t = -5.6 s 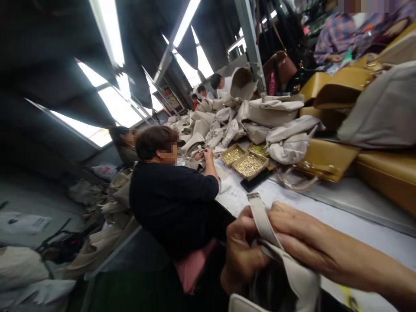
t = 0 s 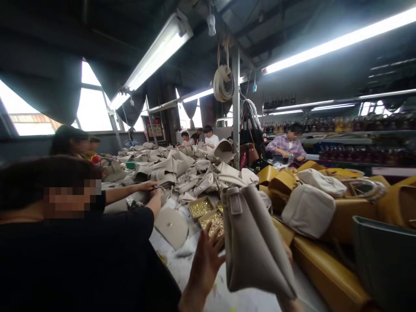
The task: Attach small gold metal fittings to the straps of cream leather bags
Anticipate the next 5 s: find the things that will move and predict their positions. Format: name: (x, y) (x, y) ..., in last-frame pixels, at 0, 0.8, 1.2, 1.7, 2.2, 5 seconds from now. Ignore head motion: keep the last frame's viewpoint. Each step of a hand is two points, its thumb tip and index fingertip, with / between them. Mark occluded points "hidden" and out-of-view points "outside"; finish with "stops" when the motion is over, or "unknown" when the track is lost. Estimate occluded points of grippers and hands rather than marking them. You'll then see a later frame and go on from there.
cream fabric zippered pouch: (264, 199) (264, 199) (264, 199) (264, 199) (252, 218) outside
left hand: (208, 233)/(214, 225) (244, 283)/(238, 266) (245, 276)/(245, 270) (245, 257)/(241, 268) (240, 260)/(240, 267) (236, 266)/(236, 276)

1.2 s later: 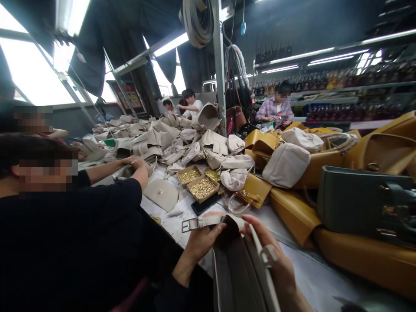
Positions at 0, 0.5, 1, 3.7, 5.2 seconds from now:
cream leather bag with buckle strap: (242, 269) (252, 260) (240, 283) (241, 286) (220, 249)
cream fabric zippered pouch: (234, 179) (234, 179) (234, 179) (227, 275) hidden
left hand: (223, 224)/(224, 220) (223, 211)/(221, 219) (219, 214)/(219, 218) (216, 219)/(216, 225) (210, 211)/(212, 221)
right hand: (273, 251)/(247, 225) (264, 204)/(260, 211) (242, 180)/(246, 173) (200, 206)/(207, 209) (223, 193)/(222, 195)

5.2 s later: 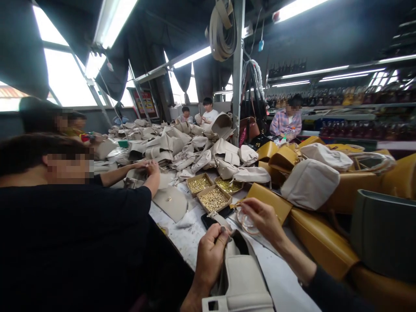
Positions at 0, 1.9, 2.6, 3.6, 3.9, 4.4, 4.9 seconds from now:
cream leather bag with buckle strap: (242, 277) (227, 264) (240, 307) outside outside outside outside
small gold metal fitting: hidden (202, 172) (235, 241) (244, 244) (245, 245) (250, 243) hidden
left hand: (230, 229)/(231, 240) (219, 233)/(227, 239) (225, 237)/(227, 236) (236, 242)/(239, 243) (239, 244)/(244, 248) (245, 247)/(249, 248) outside/(295, 309)
right hand: (242, 208)/(240, 210) (198, 172)/(202, 175) (239, 242)/(237, 238) (248, 247)/(247, 245) (249, 248)/(248, 247) (252, 246)/(250, 247) (254, 249)/(254, 250)

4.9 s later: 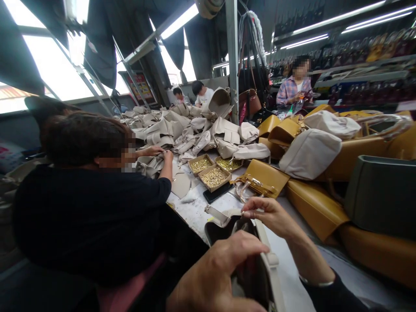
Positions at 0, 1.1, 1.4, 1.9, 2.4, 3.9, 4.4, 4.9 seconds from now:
cream leather bag with buckle strap: (250, 264) (248, 274) (243, 274) (241, 272) (250, 275) (245, 273) (250, 272) (251, 270)
cream fabric zippered pouch: hidden (230, 275) (226, 272) (221, 267) (235, 270) (229, 268) (234, 269) (235, 268)
left hand: outside/(269, 256) (221, 232)/(227, 221) (228, 226)/(236, 213) (234, 214)/(239, 210) (244, 208)/(237, 213) (242, 213)/(240, 217) (248, 210)/(242, 217) (251, 210)/(244, 216)
right hand: (242, 214)/(244, 215) (254, 234)/(245, 235) (250, 228)/(245, 231) (244, 221)/(238, 221) (253, 221)/(246, 223) (248, 221)/(246, 222) (250, 217)/(247, 219) (252, 217)/(248, 218)

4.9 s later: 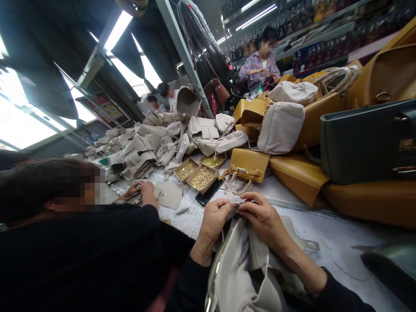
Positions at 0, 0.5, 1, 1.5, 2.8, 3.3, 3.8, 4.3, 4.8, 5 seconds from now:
left hand: (237, 204)/(234, 211) (236, 204)/(234, 213) (235, 204)/(234, 212) (236, 204)/(234, 212) (235, 205)/(234, 211) (235, 204)/(235, 210) (235, 204)/(236, 208) (236, 200)/(236, 206) (239, 208)/(239, 203) (237, 204)/(238, 200)
right hand: (241, 210)/(238, 212) (240, 210)/(238, 213) (240, 211)/(235, 213) (241, 211)/(235, 214) (240, 207)/(243, 205) (240, 207)/(242, 205) (236, 208)/(238, 211) (239, 205)/(240, 208) stops

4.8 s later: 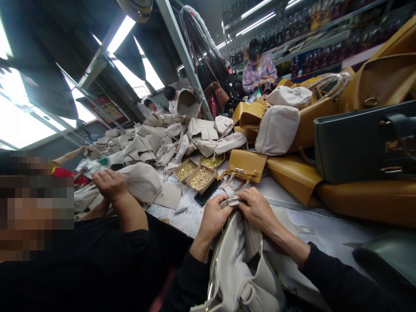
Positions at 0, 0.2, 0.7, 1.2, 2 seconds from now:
left hand: (236, 206)/(236, 201) (235, 202)/(236, 199) (236, 208)/(234, 207) (230, 203)/(231, 199) (222, 207)/(225, 206)
right hand: (239, 201)/(239, 206) (237, 201)/(237, 205) (231, 198)/(235, 205) (230, 201)/(234, 204) (232, 203)/(224, 198)

